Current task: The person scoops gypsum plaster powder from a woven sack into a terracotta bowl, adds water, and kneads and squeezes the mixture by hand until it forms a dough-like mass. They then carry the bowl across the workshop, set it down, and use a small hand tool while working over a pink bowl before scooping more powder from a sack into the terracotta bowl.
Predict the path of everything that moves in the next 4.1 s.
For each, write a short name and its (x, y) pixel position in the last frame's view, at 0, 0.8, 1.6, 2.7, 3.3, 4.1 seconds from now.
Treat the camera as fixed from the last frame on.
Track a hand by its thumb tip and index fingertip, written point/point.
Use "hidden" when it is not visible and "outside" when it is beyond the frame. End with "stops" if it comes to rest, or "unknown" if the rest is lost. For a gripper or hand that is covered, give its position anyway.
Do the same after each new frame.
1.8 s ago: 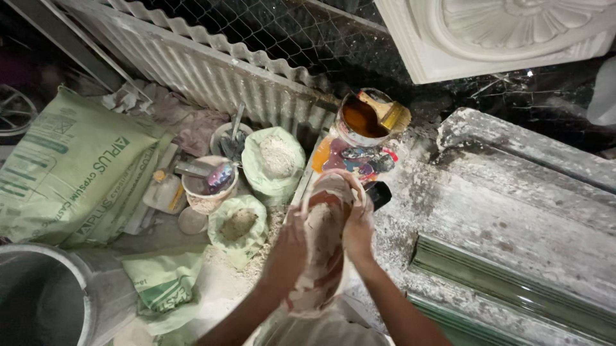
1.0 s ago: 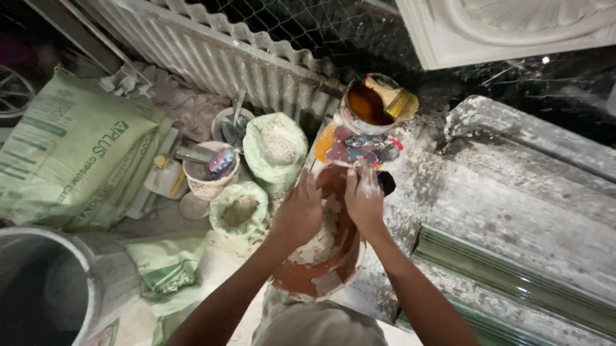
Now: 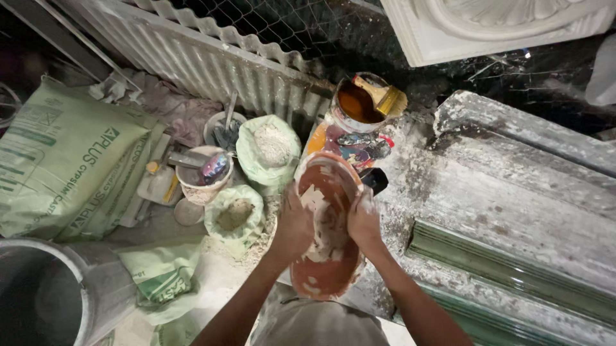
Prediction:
terracotta-colored flexible bowl: (326, 227) (316, 247) (326, 243) (332, 241) (326, 240) (317, 229)
metal scraper with purple patterned handle: (363, 142) (363, 142) (363, 142) (268, 197) (325, 227) (362, 238)
left hand: (308, 211)/(293, 184) (253, 201)/(264, 199) (348, 175)/(356, 169) (270, 222)/(261, 209) (352, 262)/(343, 256) (351, 246)/(345, 238)
right hand: (358, 195)/(365, 186) (360, 219)/(350, 203) (386, 217)/(368, 210) (373, 165)/(363, 171) (366, 192)/(347, 187) (354, 174)/(336, 175)

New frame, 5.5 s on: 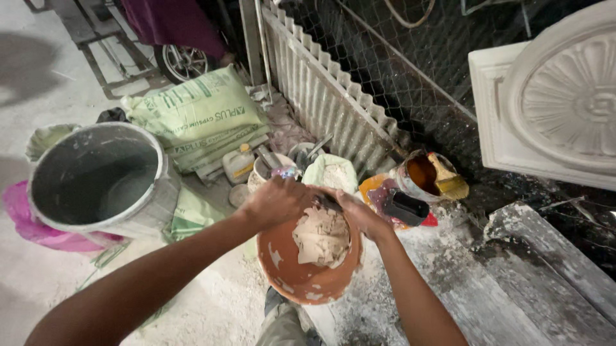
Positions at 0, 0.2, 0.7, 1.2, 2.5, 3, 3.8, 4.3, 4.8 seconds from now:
terracotta-colored flexible bowl: (310, 246) (307, 244) (305, 238) (300, 235) (291, 231) (288, 231) (295, 236) (305, 221) (306, 219)
metal scraper with purple patterned handle: (320, 200) (310, 193) (252, 195) (267, 188) (271, 265) (251, 209) (293, 242) (320, 220) (322, 221)
left hand: (298, 205)/(304, 194) (289, 201)/(289, 195) (256, 202)/(258, 198) (261, 203)/(269, 183) (257, 273)/(268, 279) (240, 220)/(246, 213) (285, 264)/(289, 250) (310, 233)/(311, 224) (312, 227)/(312, 227)
right hand: (338, 190)/(318, 192) (330, 188)/(314, 191) (320, 179)/(307, 185) (311, 175)/(296, 183) (306, 179)/(299, 179) (298, 177)/(293, 179) (323, 203)/(312, 186) (327, 199)/(323, 179) (326, 187)/(324, 175)

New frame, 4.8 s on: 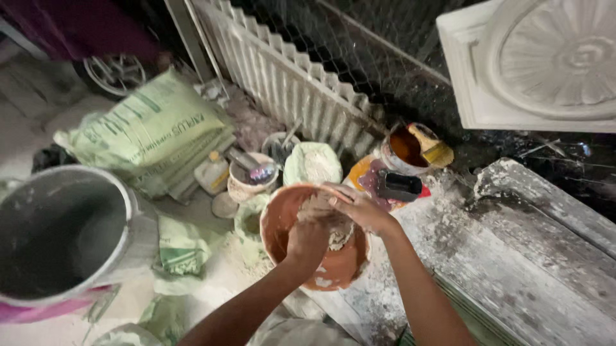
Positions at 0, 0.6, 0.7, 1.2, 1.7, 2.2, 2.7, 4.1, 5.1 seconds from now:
terracotta-colored flexible bowl: (316, 236) (311, 237) (311, 235) (320, 239) (327, 240) (340, 238) (335, 241) (282, 240) (295, 240)
metal scraper with purple patterned handle: (326, 225) (329, 225) (329, 224) (336, 231) (331, 227) (342, 220) (337, 217) (316, 240) hidden
left hand: (317, 234)/(316, 232) (318, 222)/(316, 221) (322, 245)/(317, 247) (343, 251)/(335, 253) (339, 243)/(334, 236) (344, 216)/(351, 227) (345, 217)/(351, 227) (309, 215)/(315, 214) (313, 229)/(313, 232)
right hand: (328, 199)/(320, 184) (322, 198)/(316, 187) (321, 197)/(314, 187) (326, 200)/(315, 190) (346, 200)/(337, 189) (379, 204)/(366, 194) (368, 206)/(356, 197) (290, 206)/(269, 197) (297, 216)/(277, 206)

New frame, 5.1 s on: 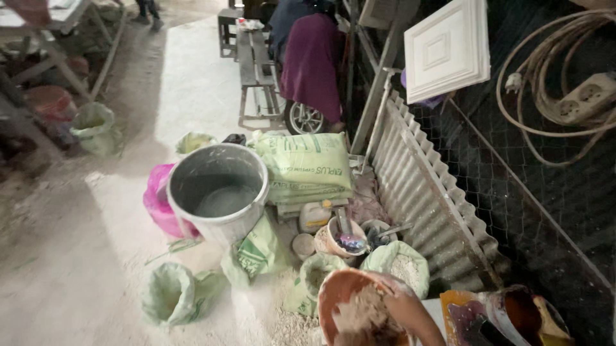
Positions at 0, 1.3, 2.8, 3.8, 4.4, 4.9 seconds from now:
terracotta-colored flexible bowl: (367, 312) (382, 324) (380, 316) (404, 326) (407, 341) (400, 342)
metal scraper with purple patterned handle: hidden outside (334, 292) (410, 339) (407, 322) (397, 316)
left hand: (388, 316)/(385, 321) outside (317, 289)/(329, 283) outside/(404, 334) (400, 331)/(399, 324) (396, 328)/(393, 328)
right hand: (382, 295)/(371, 275) (409, 296)/(401, 278) (412, 276)/(407, 275) (462, 303)/(440, 300) (471, 326)/(450, 317) (461, 323)/(440, 313)

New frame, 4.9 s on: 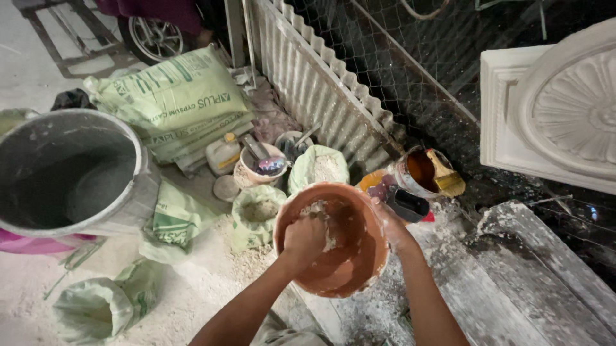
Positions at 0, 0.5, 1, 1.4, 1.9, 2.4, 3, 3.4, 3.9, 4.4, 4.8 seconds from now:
terracotta-colored flexible bowl: (331, 239) (303, 239) (302, 238) (301, 241) (301, 238) (328, 239) (394, 256) (445, 270) (291, 257) (247, 205) (257, 174)
metal scraper with purple patterned handle: (321, 219) (318, 233) (302, 237) (289, 240) (266, 237) (300, 237) (313, 237) (368, 225) (360, 222) stops
left hand: (323, 230)/(321, 230) (312, 238)/(304, 225) (296, 213)/(298, 199) (277, 236)/(275, 232) (252, 244)/(257, 240) (284, 261)/(277, 250) (316, 245)/(312, 230) (362, 246)/(352, 221) (231, 263)/(255, 253) (186, 213)/(208, 220) (227, 172)/(223, 156)
right hand: (375, 199)/(357, 197) (325, 202)/(322, 188) (322, 203)/(319, 190) (322, 204)/(318, 190) (323, 208)/(321, 192) (368, 217)/(366, 203) (428, 288)/(427, 283) (484, 311)/(477, 304) (364, 250)/(353, 242) (293, 191)/(278, 187) (293, 184)/(283, 179)

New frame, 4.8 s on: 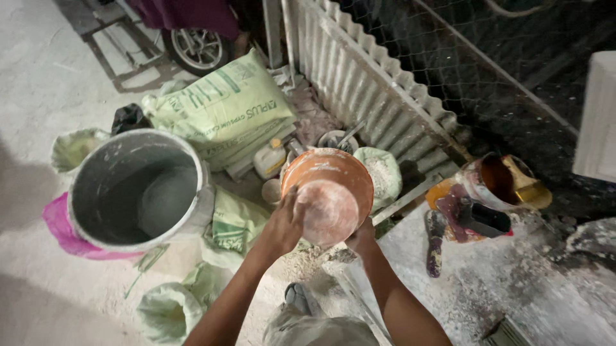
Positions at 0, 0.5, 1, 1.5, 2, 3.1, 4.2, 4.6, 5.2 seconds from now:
terracotta-colored flexible bowl: (326, 195) (347, 201) (397, 216) (479, 267) (495, 292) (478, 288) (433, 286) (405, 254) (400, 257)
metal scraper with purple patterned handle: (435, 242) (435, 242) (441, 235) (446, 229) (451, 223) (469, 219) stops
wide yellow paintbrush: (526, 185) (526, 185) (526, 185) (526, 185) (526, 185) (505, 174) (445, 184) (396, 245) (380, 257)
left hand: (305, 201)/(297, 182) (406, 237)/(396, 196) (335, 199)/(353, 204) (426, 270)/(418, 250) (427, 248)/(415, 243) (503, 178)/(484, 168) (423, 183)/(435, 177) (396, 260)/(396, 250) (390, 261)/(385, 253)
right hand: (359, 200)/(346, 194) (373, 198)/(362, 192) (446, 236)/(437, 225) (528, 314)/(528, 312) (532, 335)/(530, 337) (521, 332)/(510, 331) (477, 336)/(469, 327) (429, 306)/(455, 282) (410, 318)/(440, 298)

